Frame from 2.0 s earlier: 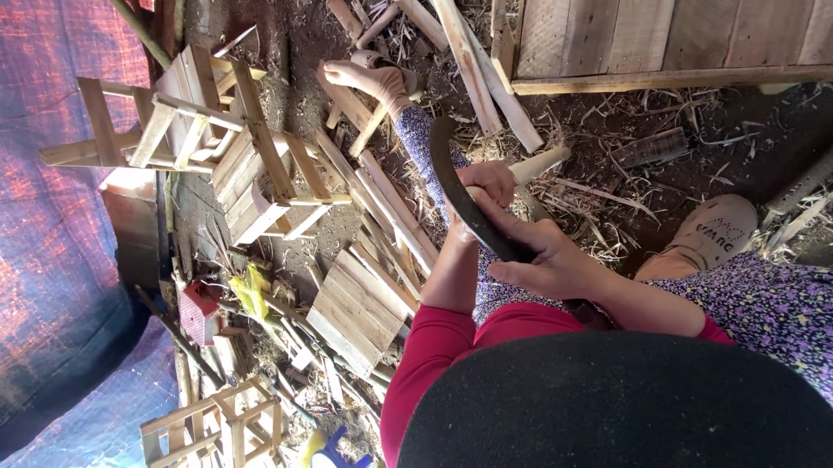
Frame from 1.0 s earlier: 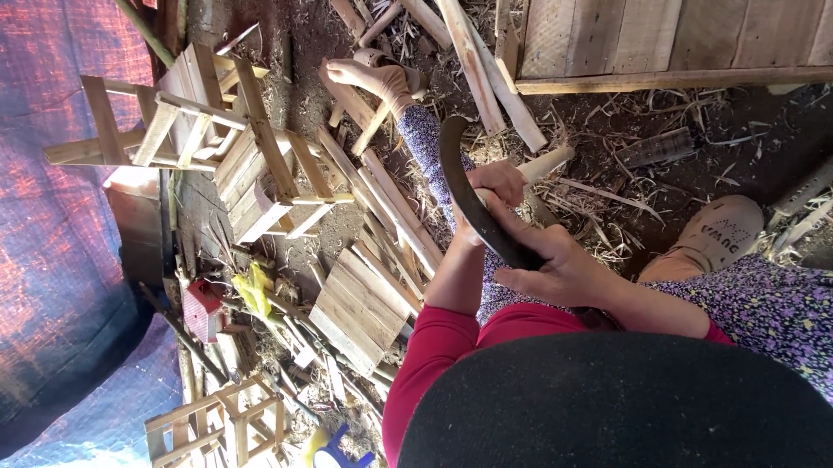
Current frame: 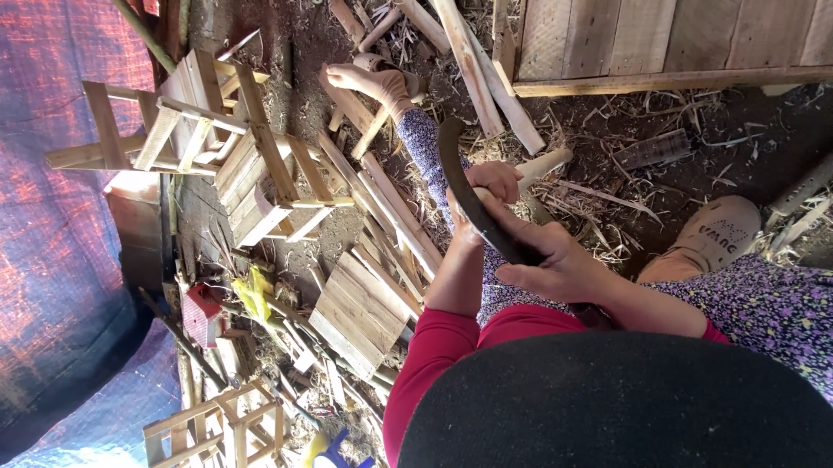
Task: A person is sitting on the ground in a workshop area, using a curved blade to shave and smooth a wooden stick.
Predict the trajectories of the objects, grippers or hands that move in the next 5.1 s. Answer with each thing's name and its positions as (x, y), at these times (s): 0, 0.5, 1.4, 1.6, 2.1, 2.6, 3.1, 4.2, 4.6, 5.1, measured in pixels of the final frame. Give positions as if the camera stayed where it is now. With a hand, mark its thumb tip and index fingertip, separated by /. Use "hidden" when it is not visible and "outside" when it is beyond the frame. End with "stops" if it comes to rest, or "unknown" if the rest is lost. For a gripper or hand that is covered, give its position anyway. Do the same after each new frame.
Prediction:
curved dark sickle: (498, 239) (525, 218) (500, 243) (502, 242) (502, 234) (514, 220) (504, 244) (583, 229) (592, 237) (535, 260)
pale peeled wooden stick: (525, 173) (503, 180) (526, 177) (526, 177) (524, 175) (520, 178) (531, 179) (496, 153) (510, 111) (554, 202)
left hand: (480, 232)/(501, 197) (462, 213)/(481, 178) (481, 219)/(504, 205) (477, 229)/(503, 201) (477, 216)/(501, 187) (475, 224)/(503, 188) (469, 212)/(508, 209) (556, 157)/(552, 144) (479, 171)/(469, 151) (521, 253)/(520, 241)
right hand: (497, 278)/(483, 210) (516, 242)/(505, 173) (494, 280)/(483, 202) (494, 278)/(482, 201) (496, 262)/(482, 202) (521, 248)/(496, 185) (504, 279)/(499, 196) (577, 249)/(569, 215) (574, 246)/(577, 230) (531, 273)/(530, 255)

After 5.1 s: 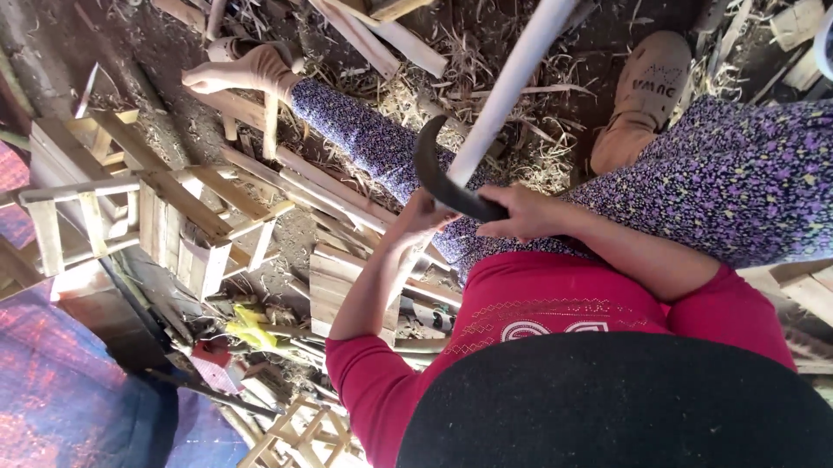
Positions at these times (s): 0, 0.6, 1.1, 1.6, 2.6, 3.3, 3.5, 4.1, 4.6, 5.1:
curved dark sickle: (484, 211) (534, 151) (509, 171) (507, 175) (503, 177) (538, 151) (505, 187) (550, 140) (485, 201) (484, 200)
pale peeled wooden stick: (479, 140) (474, 154) (471, 170) (461, 177) (473, 160) (469, 178) (470, 173) (464, 173) (469, 159) (464, 170)
left hand: (468, 209)/(462, 195) (449, 235)/(451, 212) (443, 241)/(445, 215) (435, 253)/(436, 224) (455, 229)/(460, 207) (445, 254)/(450, 227) (445, 255)/(449, 226) (433, 244)/(437, 221) (465, 218)/(463, 191) (456, 234)/(455, 200)
right hand: (484, 229)/(478, 206) (511, 187)/(515, 162) (511, 199)/(512, 178) (513, 196)/(513, 175) (506, 204)/(502, 180) (527, 187)/(529, 166) (512, 209)/(504, 183) (541, 163)/(543, 145) (492, 198)/(488, 206) (495, 187)/(487, 191)

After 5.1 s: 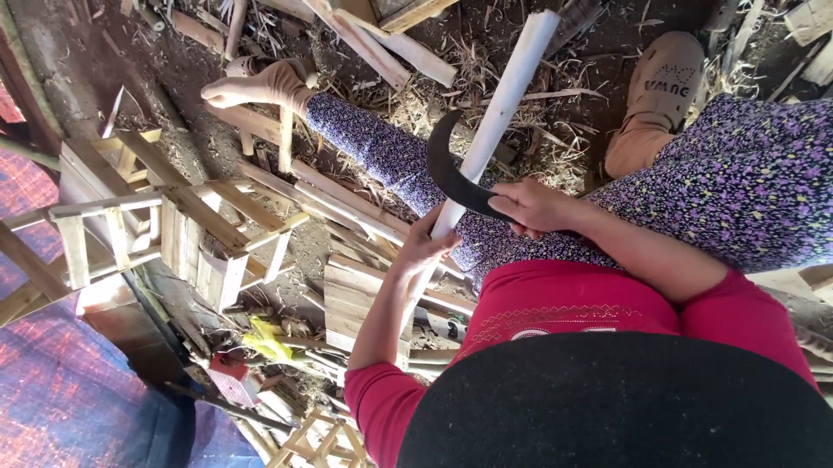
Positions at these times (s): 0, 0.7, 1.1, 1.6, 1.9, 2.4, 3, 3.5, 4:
curved dark sickle: (488, 204) (501, 168) (502, 166) (517, 165) (518, 169) (494, 193) (496, 185) (496, 185) (510, 171)
pale peeled wooden stick: (469, 174) (468, 179) (469, 178) (474, 183) (478, 179) (482, 154) (476, 155) stops
left hand: (462, 238)/(461, 204) (464, 247)/(457, 208) (465, 237)/(455, 200) (460, 238)/(456, 210) (479, 226)/(472, 209) (467, 216)/(458, 200) (459, 213)/(450, 194) (458, 216)/(450, 197) (453, 225)/(440, 209)
right hand: (498, 191)/(492, 195) (517, 162)/(520, 183) (526, 163)/(531, 177) (523, 157)/(513, 133) (523, 169)/(510, 135) (503, 190)/(492, 190) (503, 175)/(502, 193) (507, 176)/(507, 193) (518, 162)/(516, 181)

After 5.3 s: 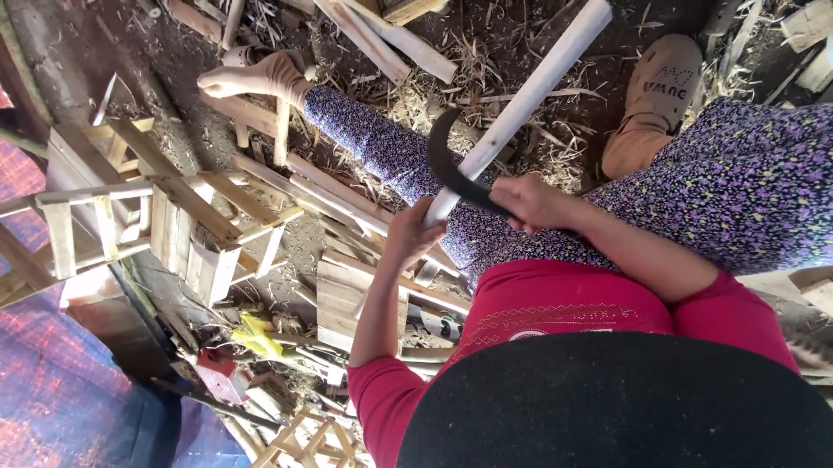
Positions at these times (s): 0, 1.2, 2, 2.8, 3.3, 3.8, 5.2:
curved dark sickle: (487, 200) (557, 125) (487, 199) (496, 182) (544, 131) (552, 161) (393, 167)
pale peeled wooden stick: (482, 156) (467, 174) (473, 159) (475, 176) (494, 181) (434, 169) (381, 148)
left hand: (452, 227)/(443, 210) (432, 243)/(432, 227) (450, 176)/(473, 199) (454, 184)/(478, 204) (468, 196)/(490, 194) (371, 180)/(442, 141) (393, 128)/(382, 121)
right hand: (505, 181)/(506, 194) (551, 133)/(559, 146) (497, 195)/(496, 208) (508, 177)/(508, 195) (547, 122)/(550, 149) (548, 188)/(551, 175) (403, 191)/(346, 126)

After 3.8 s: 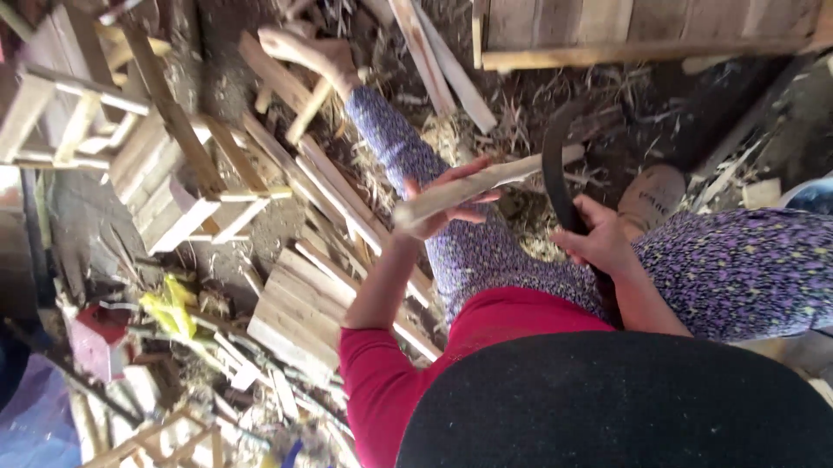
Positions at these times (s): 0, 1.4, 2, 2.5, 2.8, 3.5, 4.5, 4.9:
curved dark sickle: (566, 213) (492, 148) (480, 149) (471, 155) (467, 161) (464, 168) (467, 163) (460, 159)
pale peeled wooden stick: (479, 183) (464, 140) (467, 132) (456, 135) (453, 137) (451, 145) (439, 146) (443, 138)
left hand: (424, 174)/(490, 165) (485, 126)/(476, 119) (445, 128)/(477, 88) (459, 136)/(453, 96) (461, 146)/(450, 109) (458, 156)/(447, 117) (457, 153)/(439, 121) (461, 145)/(443, 113)
right hand: (556, 235)/(562, 225) (493, 170)/(467, 103) (484, 165)/(455, 106) (474, 176)/(447, 110) (469, 181)/(440, 118) (467, 186)/(435, 124) (476, 169)/(439, 129) (457, 179)/(440, 120)

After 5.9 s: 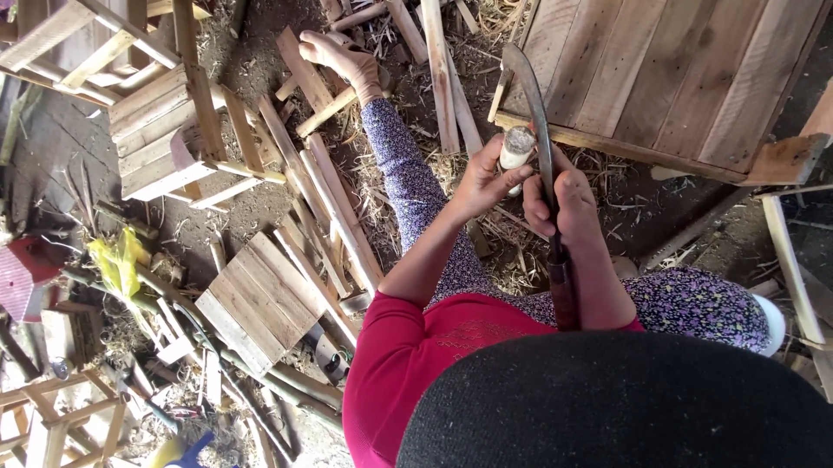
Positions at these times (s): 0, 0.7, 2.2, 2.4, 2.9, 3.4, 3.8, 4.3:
curved dark sickle: (547, 175) (531, 174) (571, 194) (501, 193) (472, 204) (461, 200) (460, 214) (541, 165)
pale peeled wooden stick: (515, 156) (504, 161) (340, 97) (366, 169) (376, 196) (346, 210) (356, 210) (357, 207)
left hand: (532, 171)/(529, 145) (500, 162)/(522, 155) (383, 106)/(366, 83) (412, 150)/(413, 138) (435, 197)/(428, 177) (395, 206)/(403, 188) (406, 209)/(419, 192) (392, 212)/(405, 200)
right hand: (573, 172)/(529, 131) (547, 177)/(518, 138) (571, 231)/(553, 199) (499, 213)/(483, 187) (475, 222)/(470, 223) (468, 223)/(460, 213) (467, 228)/(454, 213) (530, 188)/(525, 176)

